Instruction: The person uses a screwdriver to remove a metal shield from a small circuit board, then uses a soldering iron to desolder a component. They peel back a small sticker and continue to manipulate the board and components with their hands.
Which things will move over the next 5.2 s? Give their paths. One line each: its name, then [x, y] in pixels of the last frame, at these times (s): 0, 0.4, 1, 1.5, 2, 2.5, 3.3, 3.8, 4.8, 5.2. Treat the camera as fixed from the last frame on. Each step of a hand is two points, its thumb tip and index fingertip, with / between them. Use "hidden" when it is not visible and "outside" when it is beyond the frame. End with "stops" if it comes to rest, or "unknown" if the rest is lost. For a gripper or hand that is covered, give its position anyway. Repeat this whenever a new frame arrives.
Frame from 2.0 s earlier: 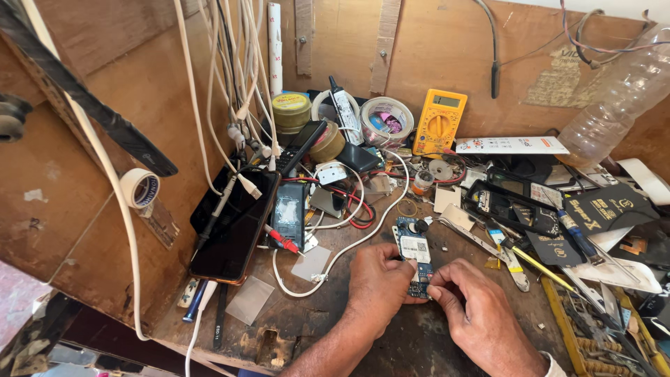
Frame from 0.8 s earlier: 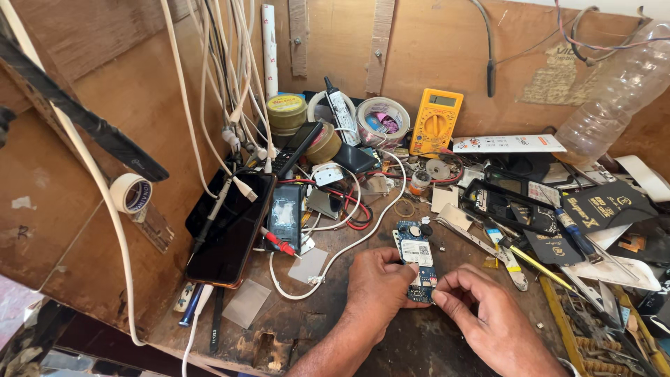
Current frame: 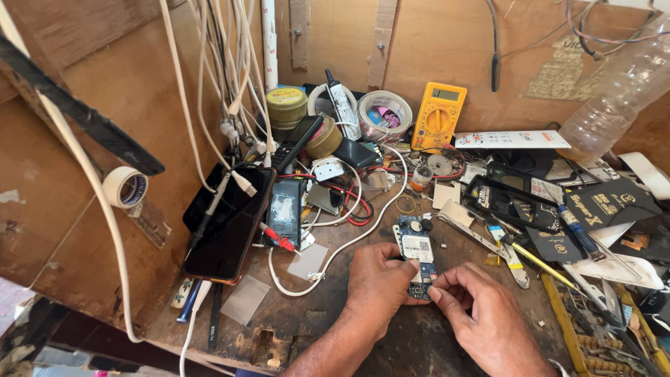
small blue circuit board with white label: [416, 258] [417, 255] [418, 253] [421, 254] [408, 227] [402, 187] [400, 190] [403, 188] [430, 201] [431, 201]
left hand: [415, 263]/[416, 257] [415, 261]/[414, 255] [416, 259]/[418, 252] [420, 260]/[420, 255] [407, 231]/[407, 227] [401, 190]/[405, 188] [402, 194]/[404, 191] [404, 191]/[393, 167] [435, 211]/[433, 211] [436, 214]/[430, 213]
right hand: [431, 292]/[440, 287] [430, 289]/[447, 283] [458, 280]/[457, 275] [435, 277]/[440, 271] [459, 241]/[459, 242] [442, 219]/[429, 211] [423, 222]/[423, 219] [460, 217]/[453, 205] [454, 214]/[444, 213] [450, 214]/[443, 212]

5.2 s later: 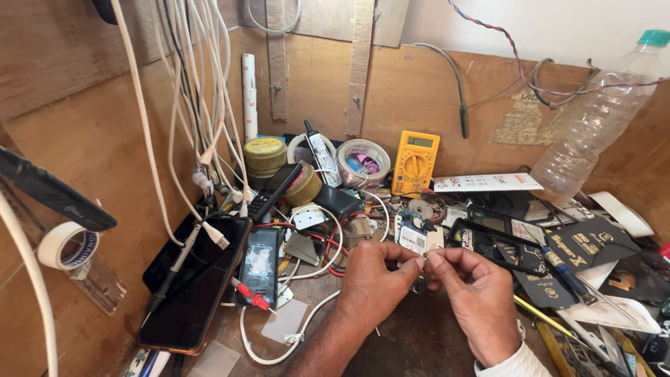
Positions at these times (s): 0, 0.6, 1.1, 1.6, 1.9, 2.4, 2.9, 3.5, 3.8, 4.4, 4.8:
small blue circuit board with white label: [414, 247] [411, 244] [406, 243] [411, 245] [402, 240] [412, 246] [409, 244] [411, 242] [413, 235] [406, 232] [410, 236]
left hand: [419, 261]/[414, 259] [416, 265]/[407, 262] [413, 262]/[405, 260] [418, 263]/[409, 260] [402, 256]/[408, 249] [421, 263]/[416, 261] [413, 261]/[406, 263] [415, 256]/[413, 258] stops
right hand: [434, 260]/[427, 258] [428, 264]/[423, 262] [430, 262]/[426, 261] [432, 261]/[428, 262] [446, 256]/[441, 260] [436, 261]/[430, 265] [440, 259]/[442, 256] [437, 266]/[441, 256] [435, 262]/[431, 255] stops

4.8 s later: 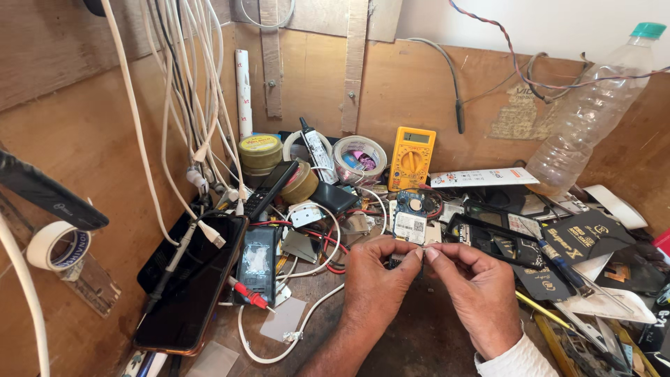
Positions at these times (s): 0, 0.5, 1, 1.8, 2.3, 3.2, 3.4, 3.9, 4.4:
right hand: [433, 256]/[428, 250] [434, 256]/[439, 253] [437, 252]/[429, 255] [436, 251]/[431, 254] [428, 254]/[427, 258] [428, 254]/[423, 261] stops

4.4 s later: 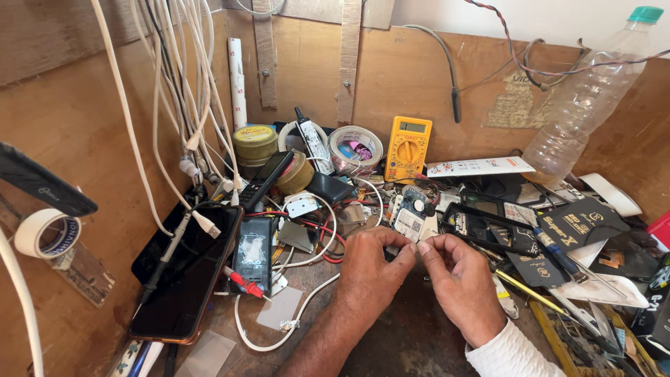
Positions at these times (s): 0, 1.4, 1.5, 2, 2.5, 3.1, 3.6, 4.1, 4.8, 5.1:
small blue circuit board with white label: [409, 228] [410, 227] [411, 227] [409, 233] [419, 252] [419, 255] [409, 229] [407, 225] stops
left hand: [411, 249]/[405, 244] [414, 245]/[407, 246] [415, 246]/[408, 248] [413, 236]/[415, 245] [416, 247]/[421, 252] [418, 258]/[417, 256] [404, 244]/[404, 202] [404, 238]/[401, 218] stops
right hand: [422, 248]/[420, 252] [429, 243]/[421, 250] [430, 242]/[422, 249] [434, 244]/[436, 230] [436, 258]/[438, 246] [434, 252]/[439, 244] [433, 253]/[436, 253] [416, 263]/[424, 257] [412, 265]/[417, 258] [411, 264]/[417, 258]

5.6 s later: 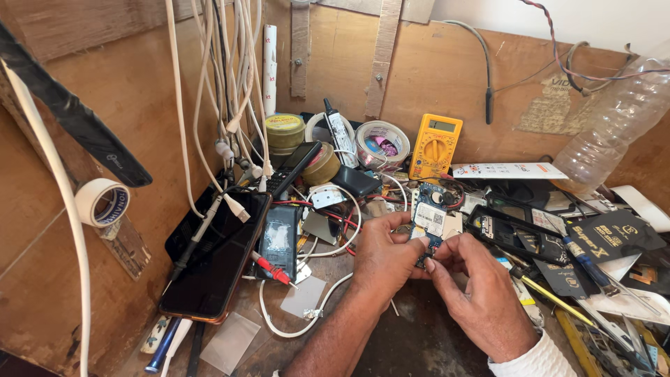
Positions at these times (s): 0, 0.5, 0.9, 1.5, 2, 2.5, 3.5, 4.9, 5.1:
small blue circuit board with white label: [428, 225] [419, 222] [421, 223] [410, 217] [410, 218] [410, 215] [416, 215] [412, 212] [413, 211]
left hand: [425, 241]/[418, 217] [417, 234]/[408, 217] [419, 235]/[410, 219] [412, 226]/[410, 218] [414, 230]/[413, 218] [412, 226]/[416, 216] stops
right hand: [432, 265]/[441, 258] [442, 253]/[435, 249] [430, 259]/[434, 256] [441, 250]/[437, 244] [430, 256]/[436, 244] [440, 253]/[443, 236] [436, 258]/[439, 249] stops

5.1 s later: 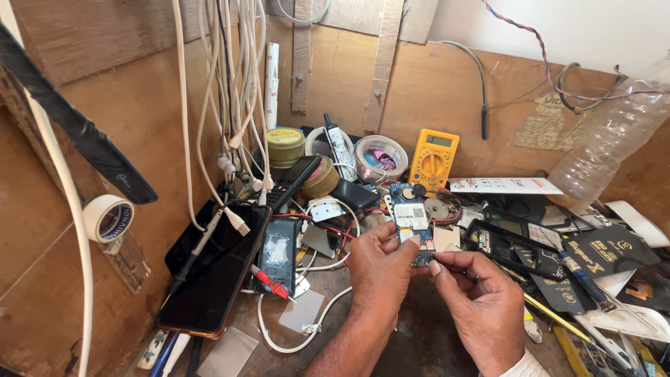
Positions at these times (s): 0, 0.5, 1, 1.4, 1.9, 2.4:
small blue circuit board with white label: [411, 224] [414, 223] [419, 227] [433, 244] [436, 254] [395, 245]
left hand: [416, 238]/[420, 228] [417, 236]/[422, 225] [421, 242]/[410, 232] [428, 254]/[425, 246] [399, 256]/[402, 256] [389, 250]/[380, 246]
right hand: [436, 271]/[437, 259] [447, 264]/[444, 252] [459, 254]/[454, 247] [466, 239]/[446, 246] [460, 244]/[455, 245] [515, 232]/[500, 232]

